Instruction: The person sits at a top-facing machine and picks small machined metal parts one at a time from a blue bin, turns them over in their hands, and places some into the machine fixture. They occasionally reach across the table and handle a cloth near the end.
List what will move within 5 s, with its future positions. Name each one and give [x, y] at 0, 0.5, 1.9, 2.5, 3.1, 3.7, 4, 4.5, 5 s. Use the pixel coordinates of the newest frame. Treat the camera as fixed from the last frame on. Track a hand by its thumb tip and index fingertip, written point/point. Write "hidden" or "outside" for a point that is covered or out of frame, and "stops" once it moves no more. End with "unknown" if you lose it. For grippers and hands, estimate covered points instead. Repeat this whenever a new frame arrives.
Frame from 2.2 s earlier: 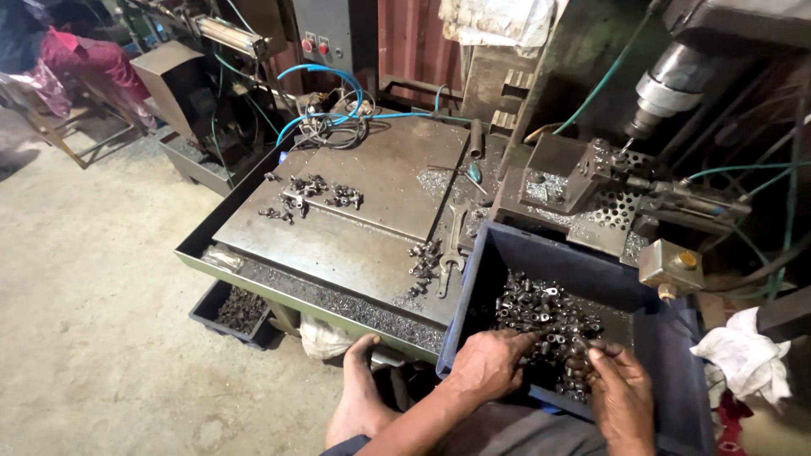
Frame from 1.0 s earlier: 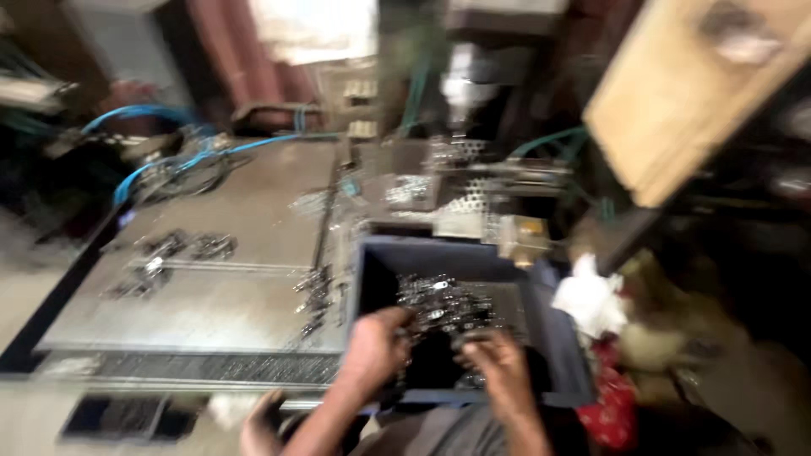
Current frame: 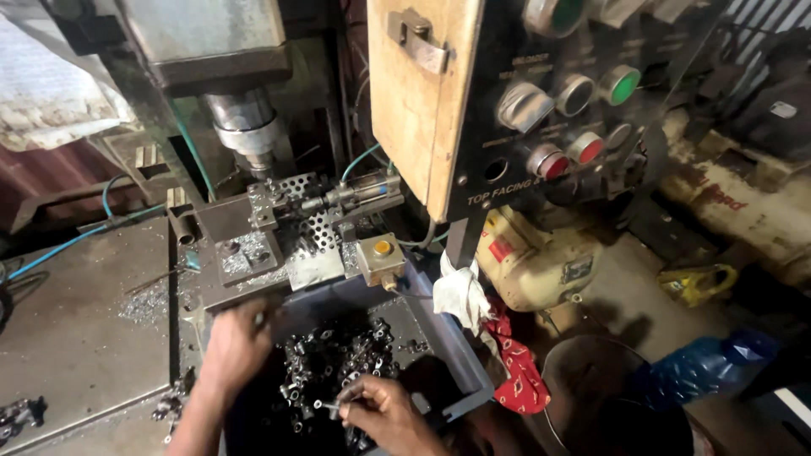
thin metal hand file: [266, 317] [267, 340] [253, 337] hidden hidden [309, 381] [315, 381] [322, 406] [317, 412]
small metal rocker arm: [332, 405] [310, 290] [272, 196] stops
small metal rocker arm: hidden hidden hidden hidden [344, 384] [349, 375] [351, 376] [351, 382] [358, 376]
left hand: [272, 313]/[275, 302] [254, 368]/[255, 349] [250, 367]/[249, 337] [172, 394]/[161, 381] [145, 430]/[140, 423] [318, 407]/[319, 390] [322, 411]/[322, 397] [334, 411]/[327, 397] [328, 414]/[324, 398]
right hand: [342, 410]/[341, 404] [323, 287]/[319, 281] [371, 257]/[384, 237] [328, 413]/[333, 376] [334, 399]/[341, 369] [360, 380]/[356, 374] [368, 379]/[360, 357] [363, 392]/[355, 360] [368, 377]/[366, 359]

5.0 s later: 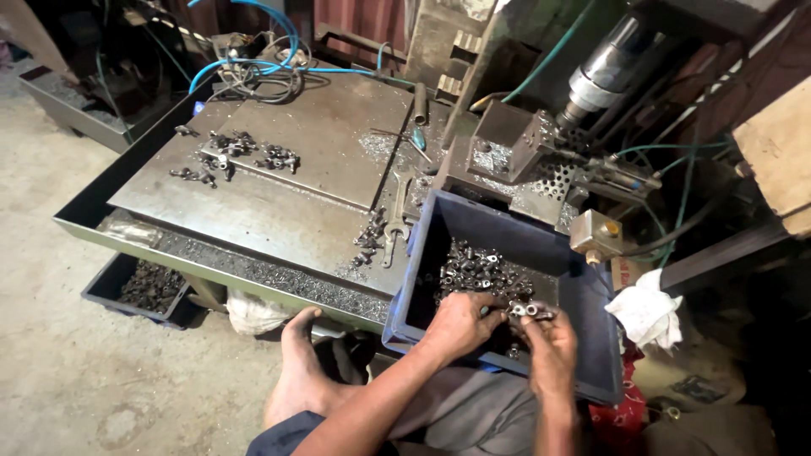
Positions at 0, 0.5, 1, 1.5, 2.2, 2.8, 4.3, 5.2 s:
thin metal hand file: [493, 308] [481, 300] [519, 164] [513, 172] [506, 184] hidden [463, 235] [461, 226]
small metal rocker arm: [528, 310] [529, 308] [523, 318] [535, 320] [519, 313] [525, 315] [561, 155] [557, 139]
left hand: [504, 316]/[501, 304] [493, 303]/[490, 287] [525, 172]/[531, 162] [544, 154]/[534, 157] [517, 189]/[515, 179] [541, 161]/[531, 160] [442, 260]/[456, 241] [448, 251]/[462, 232]
right hand: [524, 317]/[530, 304] [517, 317]/[523, 304] [501, 321]/[503, 316] [504, 320]/[506, 321] [505, 318]/[505, 318] [506, 320]/[508, 319] [559, 162]/[560, 167] [572, 253]/[596, 243]

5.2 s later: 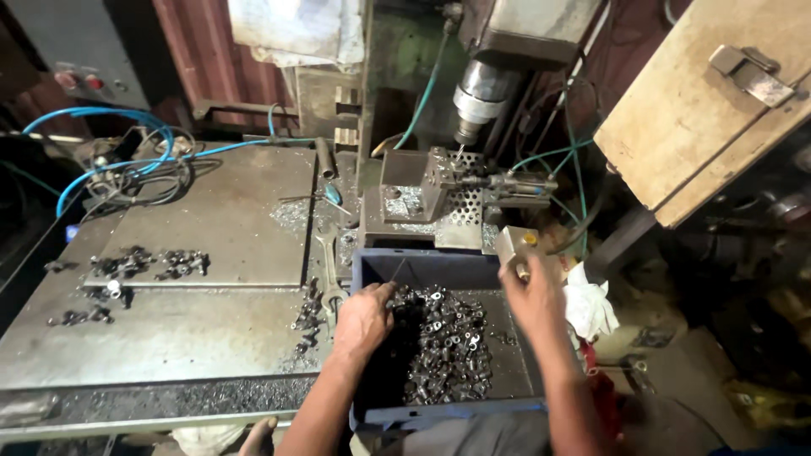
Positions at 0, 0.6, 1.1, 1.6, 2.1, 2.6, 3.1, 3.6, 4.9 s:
thin metal hand file: [392, 279] [286, 316] [287, 308] [115, 443] outside [232, 377] [293, 327] [370, 315] [399, 342]
small metal rocker arm: hidden [452, 355] [454, 346] [455, 337] [454, 344] [452, 352] [445, 349] [446, 340] [419, 337]
left hand: [385, 308]/[394, 284] [288, 340]/[288, 320] [286, 319]/[291, 322] [131, 439]/[122, 425] outside [246, 394]/[237, 376] [298, 341]/[298, 337] [388, 334]/[378, 317] [412, 339]/[410, 334]
right hand: [501, 273]/[519, 256] [443, 358]/[452, 338] [443, 350]/[452, 329] [445, 342]/[451, 322] [443, 351]/[449, 332] [443, 358]/[448, 338] [439, 355]/[445, 336] [440, 348]/[445, 327] [420, 352]/[415, 331]

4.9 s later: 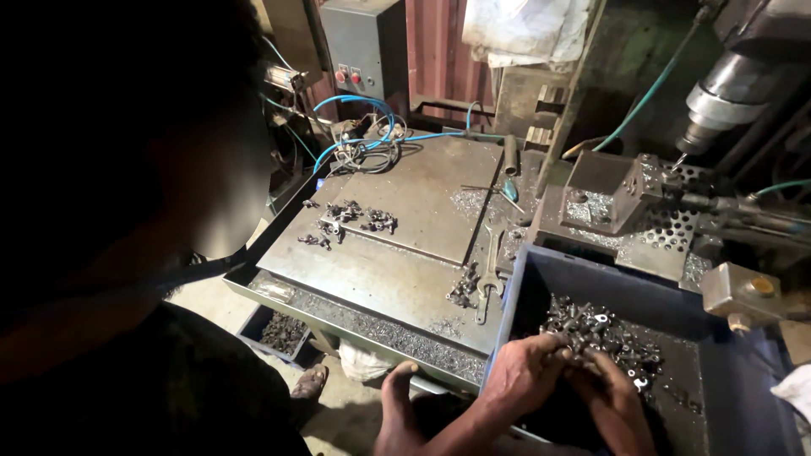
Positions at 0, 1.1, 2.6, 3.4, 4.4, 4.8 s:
thin metal hand file: [553, 352] [553, 312] [555, 318] [551, 317] [554, 341] [557, 341]
small metal rocker arm: [577, 358] [552, 410] [615, 374] [610, 373] [606, 361] [609, 363]
left hand: [569, 354]/[567, 349] [521, 371]/[526, 358] [553, 348]/[558, 334] [543, 343]/[547, 318] [548, 357]/[558, 330] [551, 356]/[560, 333]
right hand: [572, 376]/[571, 352] [541, 412]/[562, 363] [625, 385]/[625, 375] [621, 386]/[621, 376] [610, 354]/[613, 351] [614, 371]/[618, 366]

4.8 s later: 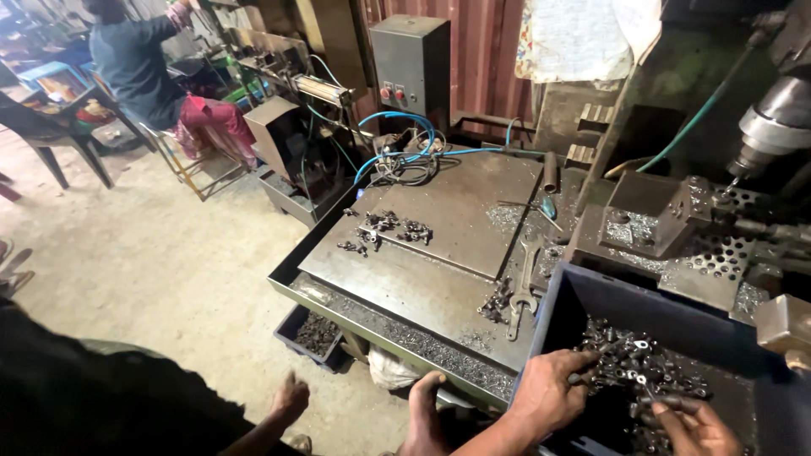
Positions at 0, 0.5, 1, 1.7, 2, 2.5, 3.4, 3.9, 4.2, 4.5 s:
small metal rocker arm: [650, 394] [655, 409] [646, 400] [644, 398] [654, 398] [783, 431] [753, 431] [720, 411] [714, 409] [712, 407]
right hand: [656, 402]/[660, 398] [666, 423]/[668, 411] [660, 417]/[660, 409] [655, 418]/[656, 409] [671, 407]/[675, 400] [788, 429]/[794, 435] [764, 446]/[775, 436] [724, 404]/[733, 406] [718, 407]/[726, 408] [713, 410]/[724, 409]

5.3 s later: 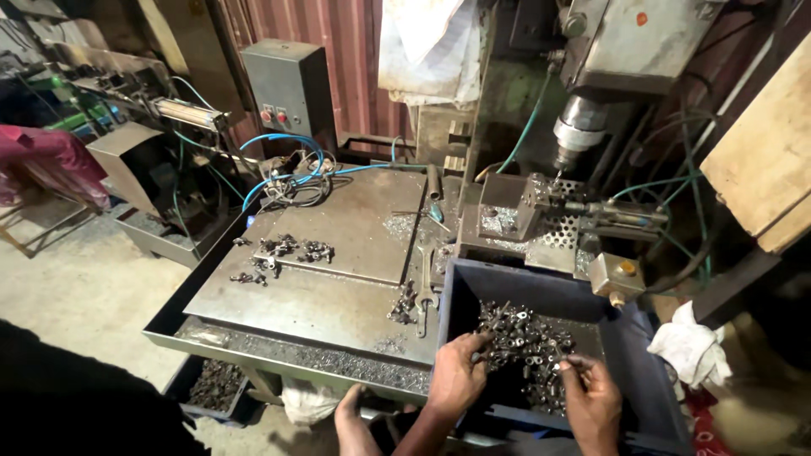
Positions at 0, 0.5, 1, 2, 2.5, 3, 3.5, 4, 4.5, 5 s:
thin metal hand file: [488, 345] [421, 317] [399, 330] [385, 330] [380, 319] [223, 178] [433, 292] [488, 332] [486, 316] [485, 326]
small metal rocker arm: [564, 362] [559, 366] [558, 369] [559, 367] [561, 374] stops
left hand: [478, 359]/[489, 335] [430, 324]/[427, 307] [406, 330]/[409, 322] [386, 331]/[388, 326] [388, 323]/[389, 315] [262, 193]/[228, 181] [436, 293]/[440, 277] [484, 342]/[493, 324] stops
right hand: [563, 365]/[568, 358] [558, 372]/[561, 366] [558, 374]/[563, 367] [557, 365]/[563, 362] [561, 378]/[565, 373] [560, 387]/[567, 381] [559, 383]/[563, 374] [559, 386]/[564, 379] [560, 383]/[564, 374] [557, 381]/[562, 371]

